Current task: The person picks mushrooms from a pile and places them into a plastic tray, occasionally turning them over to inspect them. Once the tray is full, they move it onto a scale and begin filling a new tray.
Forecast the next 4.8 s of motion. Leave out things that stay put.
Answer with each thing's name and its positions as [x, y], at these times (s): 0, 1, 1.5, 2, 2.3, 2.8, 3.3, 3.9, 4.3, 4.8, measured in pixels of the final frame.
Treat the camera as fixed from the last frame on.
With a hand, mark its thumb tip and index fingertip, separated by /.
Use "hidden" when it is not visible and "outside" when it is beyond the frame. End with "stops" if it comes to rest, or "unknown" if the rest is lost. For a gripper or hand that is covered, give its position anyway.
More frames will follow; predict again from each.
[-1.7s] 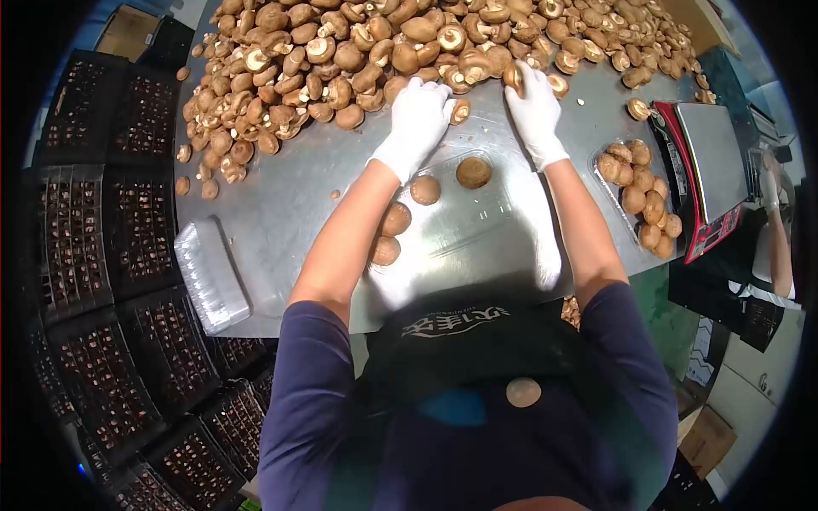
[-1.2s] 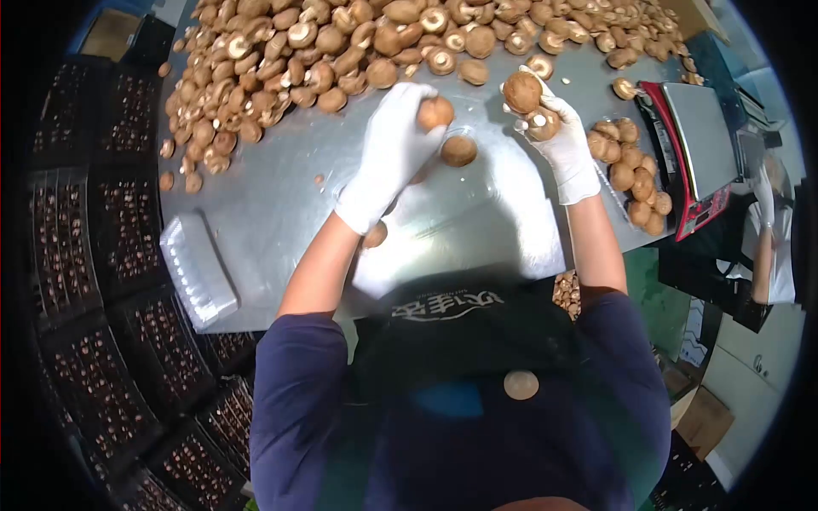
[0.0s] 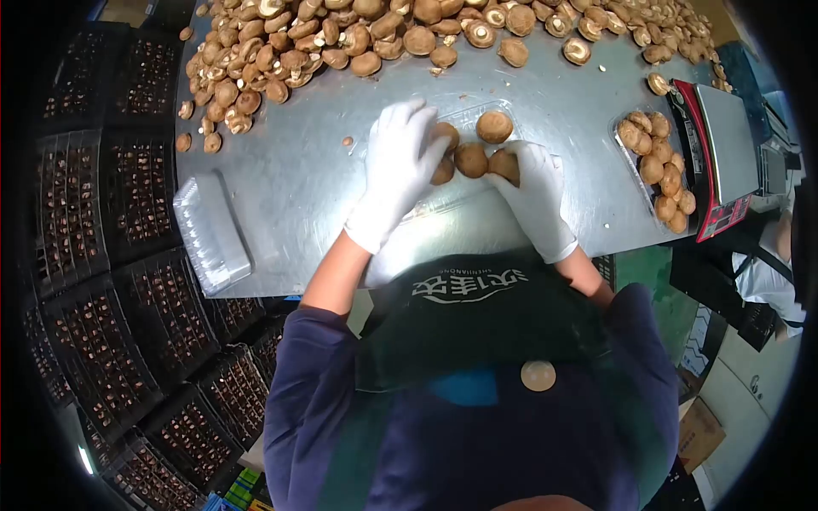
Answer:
clear plastic tray: [447, 156] [447, 156] [447, 156] [447, 156] [447, 156] [447, 156] [447, 156] [447, 156] [447, 156] [479, 155]
brown mushroom: [440, 170] hidden hidden hidden hidden [436, 168] [436, 168] [436, 168] [436, 168] [473, 159]
brown mushroom: [493, 126] [493, 126] [493, 126] [493, 126] [493, 126] [493, 126] [493, 126] [493, 126] [493, 126] [545, 132]
brown mushroom: [505, 166] [505, 163] [505, 163] [505, 163] [505, 163] [505, 163] [505, 163] [505, 163] [505, 163] [545, 172]
brown mushroom: hidden [436, 162] [451, 184] [451, 186] [451, 186] [451, 186] [451, 186] [451, 186] [451, 186] [486, 182]
brown mushroom: [514, 52] [531, 89] [467, 124] [464, 123] [465, 124] [467, 124] [467, 124] [467, 124] [467, 124] [517, 123]
brown mushroom: hidden hidden hidden hidden hidden hidden [382, 109] [415, 137] [416, 137] [456, 122]
brown mushroom: hidden hidden hidden hidden hidden hidden hidden [473, 152] [470, 151] [501, 151]
left hand: [441, 141]/[434, 112] [443, 181]/[436, 141] [451, 201]/[445, 168] [427, 156]/[432, 124] [431, 155]/[427, 137] [461, 57]/[462, 36] [365, 107]/[379, 86] [417, 143]/[413, 122] [354, 179]/[341, 165] [397, 163]/[401, 153]
right hand: [493, 179]/[505, 148] [548, 95]/[529, 76] [474, 143]/[469, 107] [466, 135]/[470, 109] [467, 139]/[471, 112] [487, 54]/[486, 37] [455, 10]/outside [473, 158]/[476, 139] [535, 127]/[532, 117] [561, 152]/[556, 140]

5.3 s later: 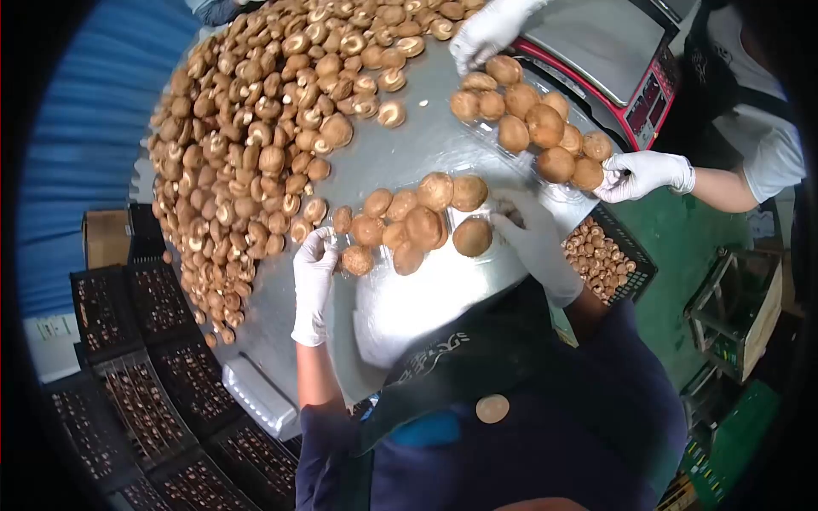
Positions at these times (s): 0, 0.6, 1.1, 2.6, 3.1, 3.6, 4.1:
clear plastic tray: [412, 227] [525, 144] [538, 150] stops
brown mushroom: [396, 235] [517, 144] hidden hidden hidden hidden hidden
brown mushroom: [468, 193] [590, 139] hidden hidden hidden hidden hidden
brown mushroom: [473, 236] [586, 171] hidden hidden hidden hidden hidden
brown mushroom: [408, 255] [521, 167] hidden hidden hidden hidden hidden
brown mushroom: [436, 192] [568, 123] hidden hidden hidden hidden hidden
brown mushroom: [377, 203] [512, 108] hidden hidden hidden hidden hidden
brown mushroom: [423, 227] [551, 152] hidden hidden hidden hidden hidden
brown mushroom: hidden hidden hidden [296, 187] [392, 196] hidden hidden
brown mushroom: hidden hidden hidden [311, 215] [311, 215] [302, 221] [315, 245]
left hand: [333, 241]/[335, 232] [444, 129]/[442, 119] [391, 139]/[389, 125] [229, 227]/[212, 228] [434, 300]/[428, 266] [279, 224]/[296, 210] [291, 297]/[277, 292]
right hand: [492, 219]/[489, 194] [605, 171]/[605, 152] [614, 165]/[616, 149] [296, 172]/[289, 177] [382, 168]/[375, 190] [370, 238]/[358, 212] [319, 267]/[303, 232]

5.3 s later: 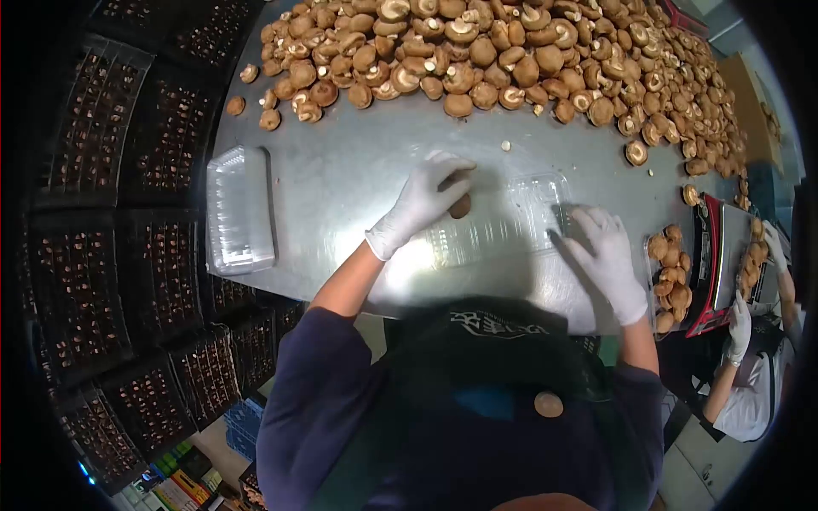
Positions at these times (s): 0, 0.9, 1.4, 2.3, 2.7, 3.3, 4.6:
dark brown mushroom: hidden hidden [463, 145] [472, 121] [478, 214] stops
brown mushroom: hidden hidden hidden [571, 160] [517, 207] [514, 199] [514, 199]
brown mushroom: hidden hidden hidden hidden [465, 150] [459, 124] [461, 252]
brown mushroom: hidden hidden hidden hidden hidden [527, 151] [548, 196]
left hand: [463, 184]/[467, 168] [453, 133]/[452, 103] [425, 152]/[409, 105] [451, 118]/[470, 113] [468, 232]/[479, 204] [450, 128]/[447, 101] [474, 272]/[469, 231]
right hand: [566, 241]/[573, 212] [529, 135]/[531, 105] [532, 39]/[543, 6] [592, 156]/[560, 152] [515, 204]/[512, 200] [537, 150]/[527, 137] [636, 213]/[643, 216]

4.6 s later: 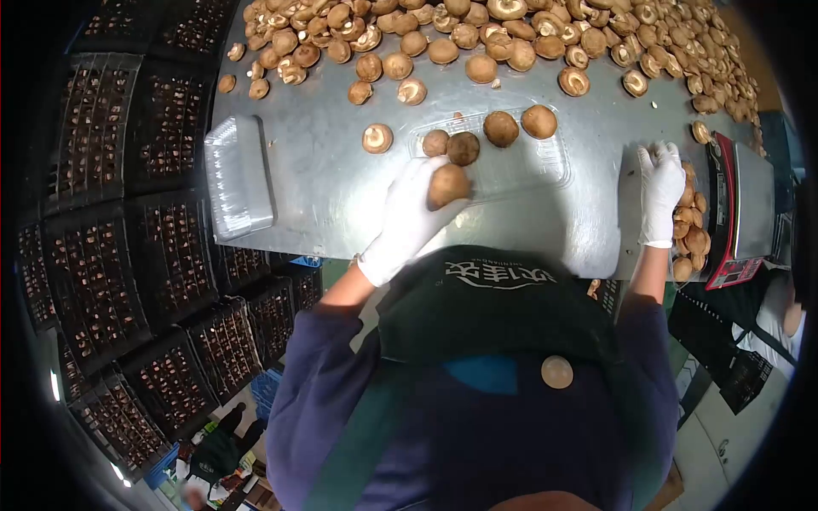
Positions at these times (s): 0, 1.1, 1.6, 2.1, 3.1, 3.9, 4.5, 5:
brown mushroom: [412, 92] [412, 92] [413, 85] [501, 135] [492, 147] stops
brown mushroom: [481, 69] [481, 69] [481, 69] [541, 97] [528, 149] stops
brown mushroom: hidden hidden hidden hidden [547, 51] [558, 149] [555, 151] [549, 150]
brown mushroom: hidden hidden hidden hidden [450, 49] [412, 130] [374, 158] [381, 174]
left hand: [465, 207]/[453, 163] [489, 181]/[490, 161] [421, 90]/[414, 69] [500, 148]/[497, 125] [455, 55]/[443, 35] [418, 133]/[420, 119] [372, 154]/[384, 140] [385, 186]/[367, 158]
right hand: [641, 145]/[650, 149] [523, 160]/[515, 154] [503, 88]/[499, 77] [531, 112]/[548, 89] [547, 60]/[548, 41] [554, 174]/[556, 143] [547, 176]/[580, 134] [433, 197]/[430, 176]

